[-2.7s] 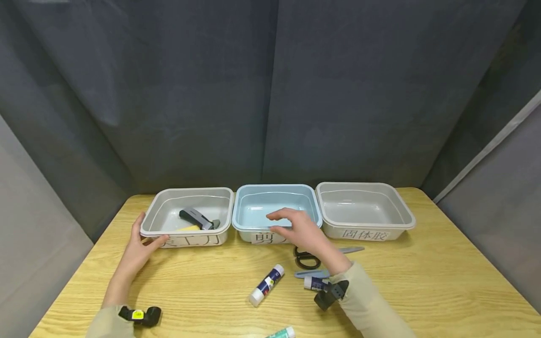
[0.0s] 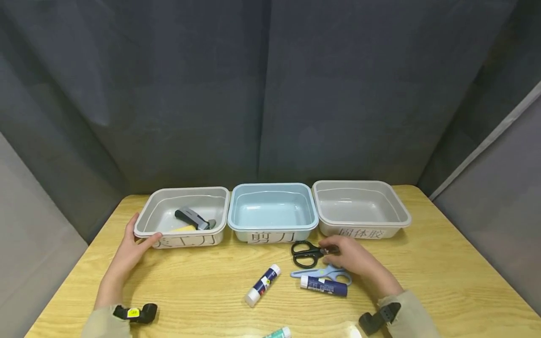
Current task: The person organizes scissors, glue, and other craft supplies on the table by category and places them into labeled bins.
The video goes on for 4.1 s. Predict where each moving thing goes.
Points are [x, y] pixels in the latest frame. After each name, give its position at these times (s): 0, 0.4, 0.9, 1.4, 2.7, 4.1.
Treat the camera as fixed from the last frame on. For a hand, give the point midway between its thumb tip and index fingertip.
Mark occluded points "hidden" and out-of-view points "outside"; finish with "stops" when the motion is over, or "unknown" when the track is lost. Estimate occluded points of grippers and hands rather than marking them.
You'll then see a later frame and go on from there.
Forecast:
black-handled scissors: [315, 253] [316, 252] [316, 253] [313, 254] [303, 254] [300, 223]
right hand: [327, 249] [328, 250] [327, 252] [325, 252] [315, 251] [314, 222]

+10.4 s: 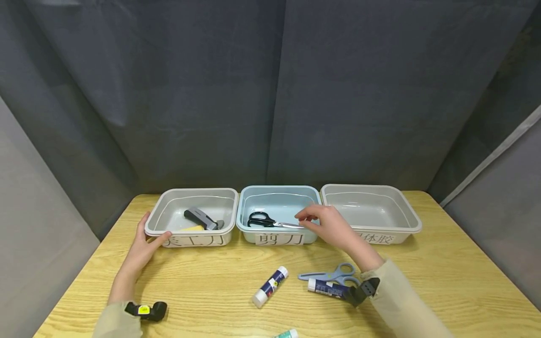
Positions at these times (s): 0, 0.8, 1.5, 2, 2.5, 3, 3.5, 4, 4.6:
light blue scissors: [331, 276] [331, 276] [331, 276] [331, 276] [331, 276] [330, 275] [330, 272] [330, 271] [326, 265]

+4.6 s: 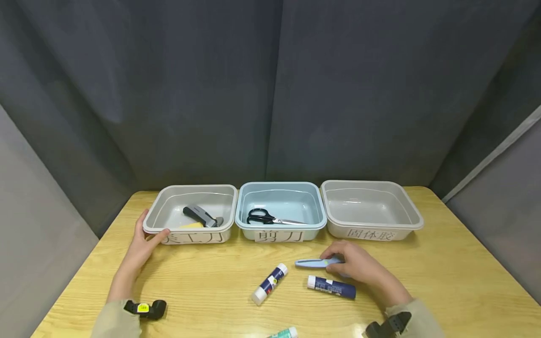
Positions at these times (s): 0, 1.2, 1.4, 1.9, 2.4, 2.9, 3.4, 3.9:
light blue scissors: [326, 263] [318, 249] [317, 248] [312, 242] [308, 231] [307, 216] [303, 208] [299, 205]
right hand: [330, 262] [324, 248] [323, 247] [318, 240] [314, 228] [311, 215] [306, 207] [302, 205]

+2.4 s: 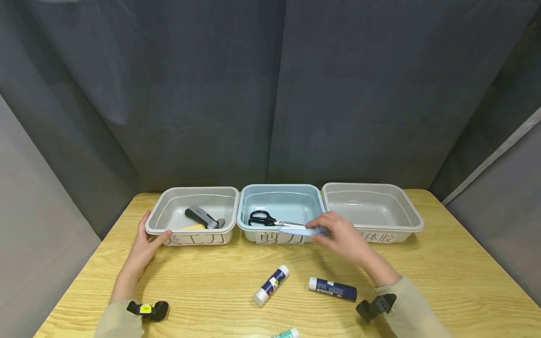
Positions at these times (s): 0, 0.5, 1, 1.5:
light blue scissors: [309, 232] [308, 217] [304, 209] [300, 207]
right hand: [315, 230] [312, 216] [308, 209] [303, 206]

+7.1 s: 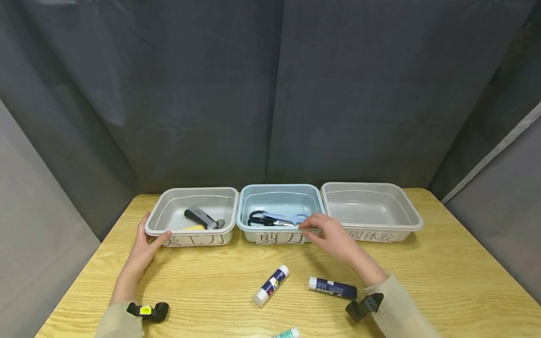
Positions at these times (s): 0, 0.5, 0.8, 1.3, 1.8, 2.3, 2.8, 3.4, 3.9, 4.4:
dark blue glue stick with white end: [333, 287] [333, 287] [333, 287] [333, 287] [333, 287] [332, 287] [331, 287] [330, 274] [337, 259] [346, 241]
right hand: [308, 229] [318, 238] [319, 252] [321, 275] [322, 283] [322, 285] [323, 285] [323, 271] [330, 257] [339, 238]

